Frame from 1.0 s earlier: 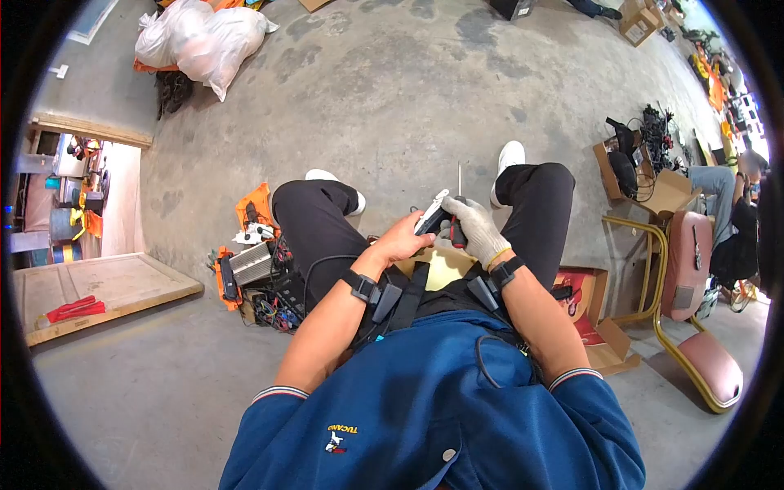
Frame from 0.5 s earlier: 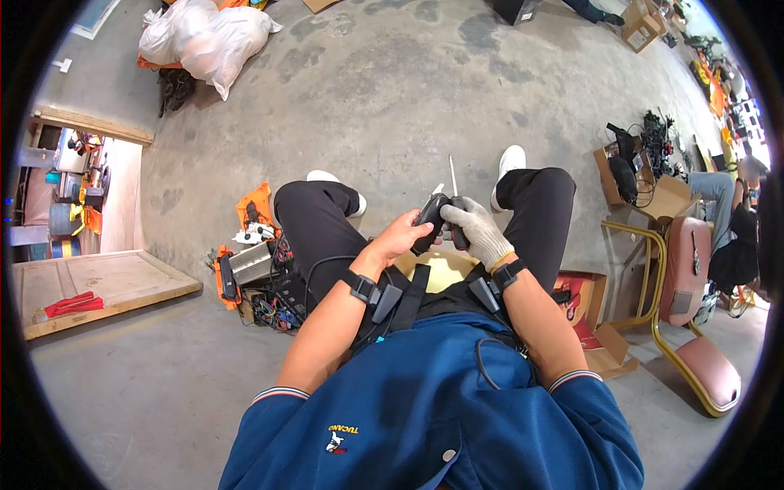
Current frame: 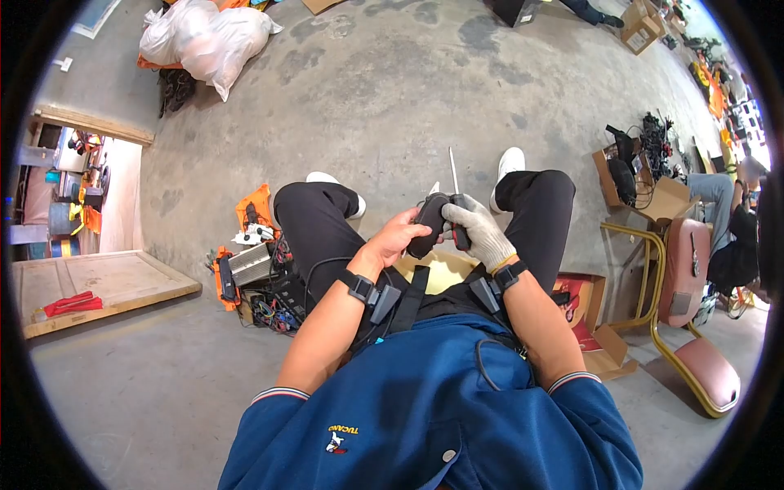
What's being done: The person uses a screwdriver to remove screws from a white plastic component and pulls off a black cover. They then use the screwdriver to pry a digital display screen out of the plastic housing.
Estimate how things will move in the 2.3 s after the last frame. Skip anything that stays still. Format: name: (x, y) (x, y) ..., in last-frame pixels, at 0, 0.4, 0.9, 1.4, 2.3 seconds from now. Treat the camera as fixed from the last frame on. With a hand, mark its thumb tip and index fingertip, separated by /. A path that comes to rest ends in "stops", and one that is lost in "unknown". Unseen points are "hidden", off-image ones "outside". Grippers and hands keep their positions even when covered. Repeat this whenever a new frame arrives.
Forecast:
left hand: (432, 226)/(439, 216) (433, 218)/(437, 219) (435, 225)/(436, 220) (432, 225)/(431, 220) (431, 219)/(425, 207)

